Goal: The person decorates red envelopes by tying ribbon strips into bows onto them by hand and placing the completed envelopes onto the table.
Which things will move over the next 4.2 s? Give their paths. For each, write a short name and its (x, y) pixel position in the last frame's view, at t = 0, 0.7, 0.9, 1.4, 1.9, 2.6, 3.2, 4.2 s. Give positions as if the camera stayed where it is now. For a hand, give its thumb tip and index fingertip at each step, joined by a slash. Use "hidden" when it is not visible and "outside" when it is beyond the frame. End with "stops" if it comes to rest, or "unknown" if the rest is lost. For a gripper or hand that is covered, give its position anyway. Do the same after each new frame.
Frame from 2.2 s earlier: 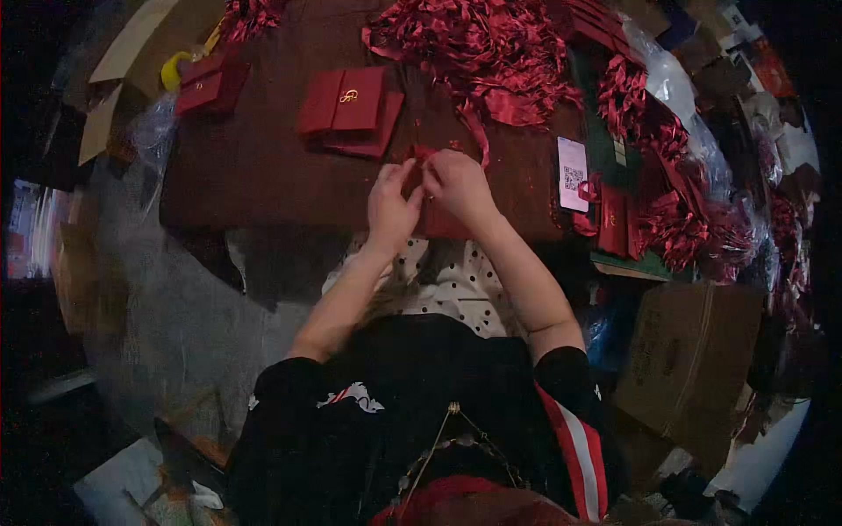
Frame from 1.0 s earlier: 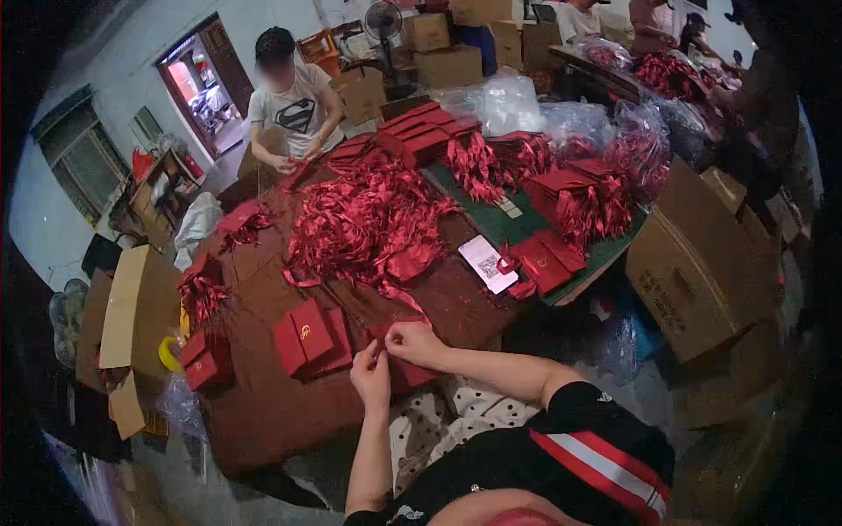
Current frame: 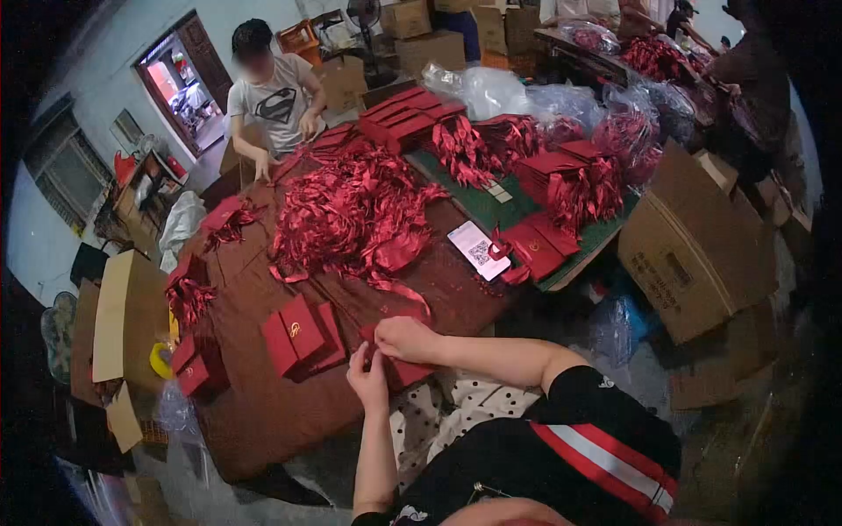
red envelope with gold logo: (397, 352) (407, 349) (402, 349) (402, 349) (406, 344) (411, 345) (407, 343) (407, 325)
red satin ribbon strip: (416, 300) (417, 300) (414, 300) (413, 299) (413, 298) (417, 289) (369, 359) (368, 344)
left hand: (379, 352)/(367, 343) (380, 348)/(371, 341) (377, 347)/(373, 342) (380, 348)/(366, 340) (388, 355)/(373, 343) (380, 350)/(378, 345) (414, 365)/(388, 353) (400, 355)/(385, 355)
right hand: (379, 347)/(382, 341) (380, 346)/(383, 341) (385, 333)/(388, 330) (379, 341)/(380, 335) (379, 346)/(383, 341) (404, 344)/(397, 319) (402, 331)/(398, 314) (407, 345)/(402, 338)

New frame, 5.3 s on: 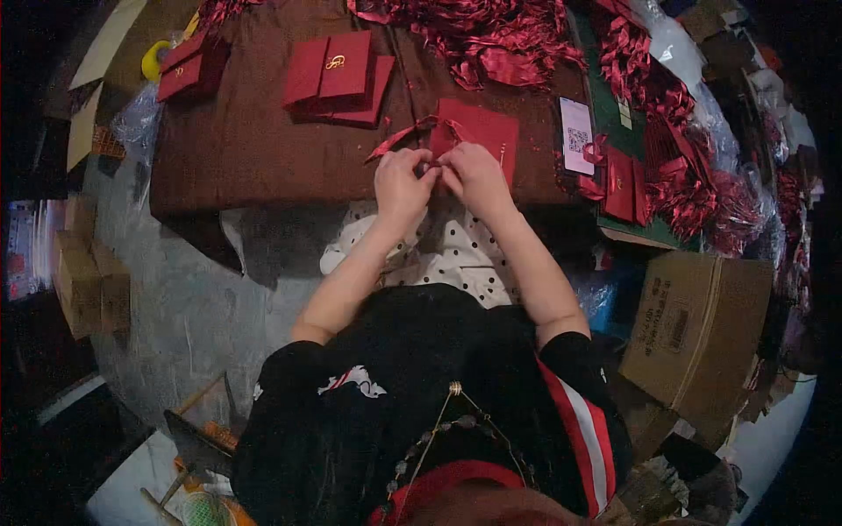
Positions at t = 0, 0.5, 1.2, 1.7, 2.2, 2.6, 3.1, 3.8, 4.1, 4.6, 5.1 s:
red envelope with gold logo: (474, 145) (471, 148) (477, 147) (471, 147) (427, 185) (428, 168) (426, 167) (423, 173) (426, 172) (437, 176) (445, 174)
red satin ribbon strip: (421, 126) (420, 127) (416, 157) (405, 129) (372, 236) (356, 213) (339, 190) (329, 196) stops
red satin ribbon strip: hidden hidden hidden hidden (475, 93) (511, 121) (486, 99) (471, 235) (471, 236) (472, 232) (476, 231)
left hand: (436, 171)/(426, 155) (434, 180)/(430, 156) (366, 161)/(364, 159) (438, 201)/(460, 164) (358, 182)/(371, 157) (409, 133)/(415, 109) (416, 172)/(386, 137) (413, 170)/(382, 154) (411, 167)/(385, 147) (411, 167)/(398, 141) (405, 147)/(403, 138)
right hand: (445, 171)/(447, 161) (443, 166)/(447, 162) (459, 166)/(493, 135) (480, 106)/(484, 95) (472, 116)/(480, 109) (517, 139)/(524, 134) (505, 119)/(506, 112) (417, 147)/(411, 133) (411, 151)/(415, 128) (412, 150)/(405, 130) (421, 148)/(434, 132)

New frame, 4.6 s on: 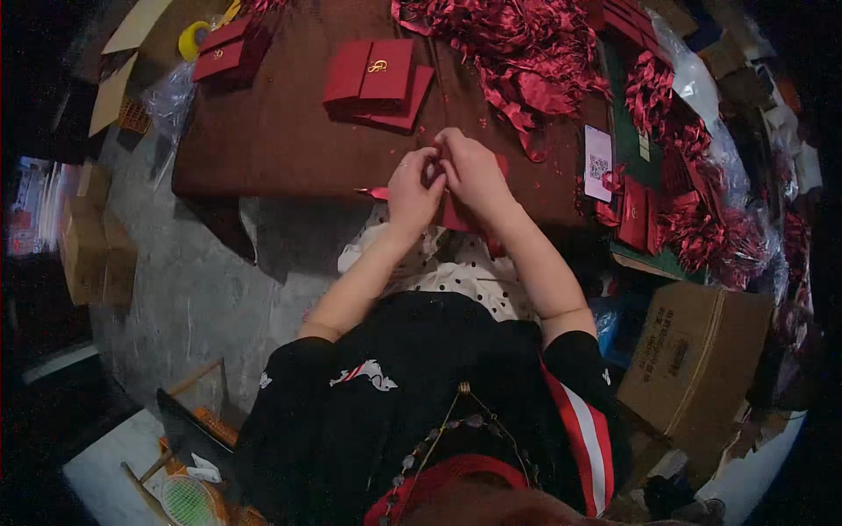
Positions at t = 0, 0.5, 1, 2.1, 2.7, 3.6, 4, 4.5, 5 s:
red envelope with gold logo: (467, 188) (474, 187) (483, 185) (486, 161) (490, 160) (485, 162) (483, 163) (481, 169) (637, 194)
red satin ribbon strip: (371, 192) (371, 192) (371, 192) (371, 192) (371, 192) (371, 192) (371, 192) (371, 192) (604, 162)
red satin ribbon strip: (495, 245) (498, 244) (496, 242) (471, 156) (472, 147) (458, 142) (462, 142) (407, 186) (574, 182)
left hand: (443, 177)/(433, 150) (438, 157)/(437, 148) (449, 163)/(447, 150) (448, 183)/(435, 160) (448, 181)/(438, 162) (445, 184)/(442, 161) (433, 176)/(437, 161) (370, 178)/(367, 176) (393, 187)/(385, 161)
right hand: (446, 161)/(442, 141) (454, 160)/(467, 146) (466, 155)/(480, 147) (479, 217)/(459, 206) (465, 179)/(470, 170) (453, 177)/(456, 171) (455, 179)/(461, 172) (456, 204)/(468, 178) (634, 235)/(635, 212)

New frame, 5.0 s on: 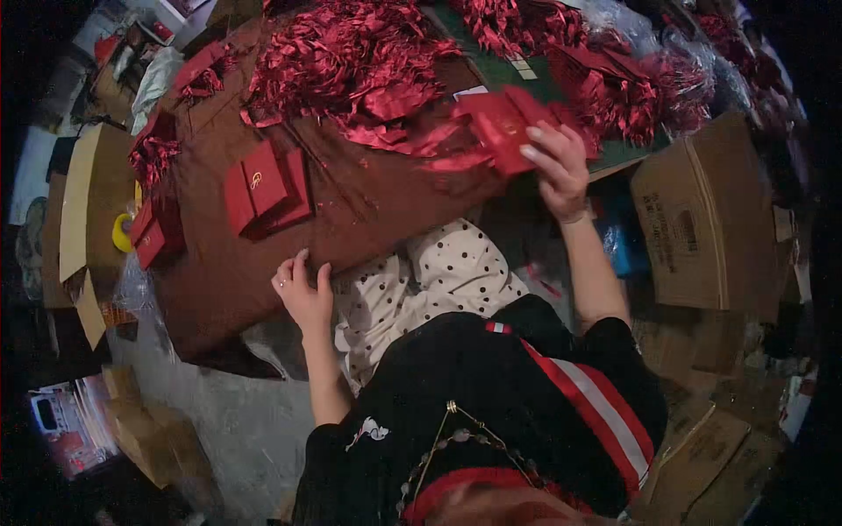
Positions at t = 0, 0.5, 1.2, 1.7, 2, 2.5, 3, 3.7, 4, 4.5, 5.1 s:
red envelope with gold logo: (510, 129) (542, 125) stops
red envelope with gold logo: (255, 184) (255, 184) (257, 186) (337, 229) (343, 232) (358, 197) (363, 208) (362, 210) (368, 211) (378, 211) (385, 203)
red satin ribbon strip: (434, 138) (494, 110) (490, 113) (490, 113) hidden hidden hidden hidden hidden hidden hidden
red satin ribbon strip: (454, 162) (514, 153) (507, 153) (507, 153) hidden hidden hidden hidden hidden hidden hidden
red satin ribbon strip: hidden hidden (368, 141) (383, 182) (450, 165) (422, 186) (442, 192) (426, 194) (431, 193) (435, 188) (322, 221)
left hand: (325, 267)/(305, 252) (322, 267)/(303, 254) (280, 213)/(267, 194) (375, 255)/(348, 228) (396, 247)/(345, 215) (317, 233)/(305, 209) (345, 222)/(311, 211) (347, 224)/(317, 202) (352, 227)/(323, 203) (339, 218)/(331, 208) (286, 241)/(280, 240)
right hand: (544, 164)/(523, 145) (561, 149)/(556, 131) (390, 163)/(385, 155) (399, 186)/(401, 172) (371, 180)/(373, 173) (401, 173)/(400, 161) (363, 206)/(361, 198) (335, 202)/(334, 195) (338, 206)/(340, 200) (346, 205)/(345, 188) (364, 208)/(357, 182)

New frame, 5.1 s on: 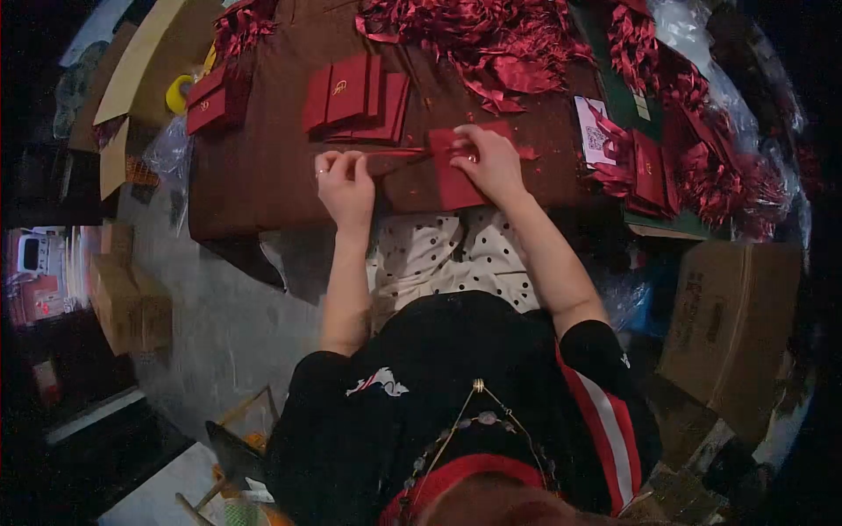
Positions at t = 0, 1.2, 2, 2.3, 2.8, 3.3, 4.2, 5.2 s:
red envelope with gold logo: (474, 164) (468, 155) (470, 154) (469, 157) (476, 156) (476, 156) (481, 158) (454, 179)
red satin ribbon strip: (410, 154) (456, 153) (432, 144) (433, 144) (441, 141) (446, 137) (373, 211) (373, 211)
red satin ribbon strip: hidden hidden hidden hidden hidden hidden (507, 105) (500, 121)
left hand: (365, 158)/(359, 154) (448, 183)/(419, 171) (434, 185)/(425, 170) (436, 186)/(428, 168) (439, 181)/(441, 166) (434, 175)/(435, 165) (443, 213)/(458, 174) (487, 167)/(483, 122)
right hand: (456, 160)/(461, 132) (503, 127)/(502, 119) (446, 177)/(444, 166) (442, 172)/(442, 162) (452, 173)/(460, 161) (452, 169)/(462, 161) (517, 115)/(528, 103) (522, 152)/(526, 140)

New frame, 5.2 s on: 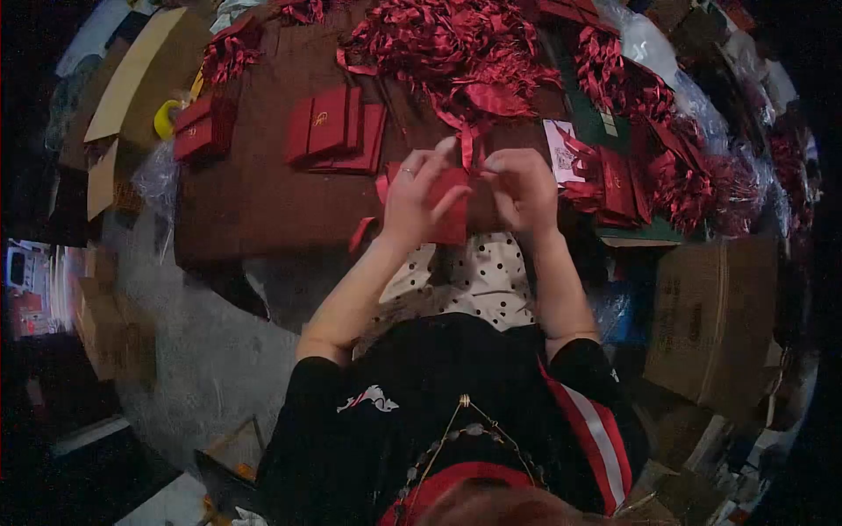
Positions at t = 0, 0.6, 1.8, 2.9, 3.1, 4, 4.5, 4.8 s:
red envelope with gold logo: (429, 204) (419, 200) (420, 203) (435, 200) (435, 201) (438, 181) stops
red satin ribbon strip: (470, 147) (467, 155) (472, 171) (428, 163) (429, 158) (446, 148) (440, 156) (436, 154)
left hand: (459, 191)/(455, 150) (464, 211)/(469, 201) (404, 201)/(383, 178) (336, 198)/(337, 195) (359, 208)/(350, 175) (416, 205)/(399, 180) (411, 208)/(391, 188) (412, 211)/(393, 191)
right hand: (492, 175)/(494, 164) (469, 209)/(468, 197) (406, 185)/(406, 179) (425, 205)/(442, 193) (426, 205)/(442, 194) (466, 126)/(464, 119) (420, 197)/(423, 189) (416, 195)/(414, 186)

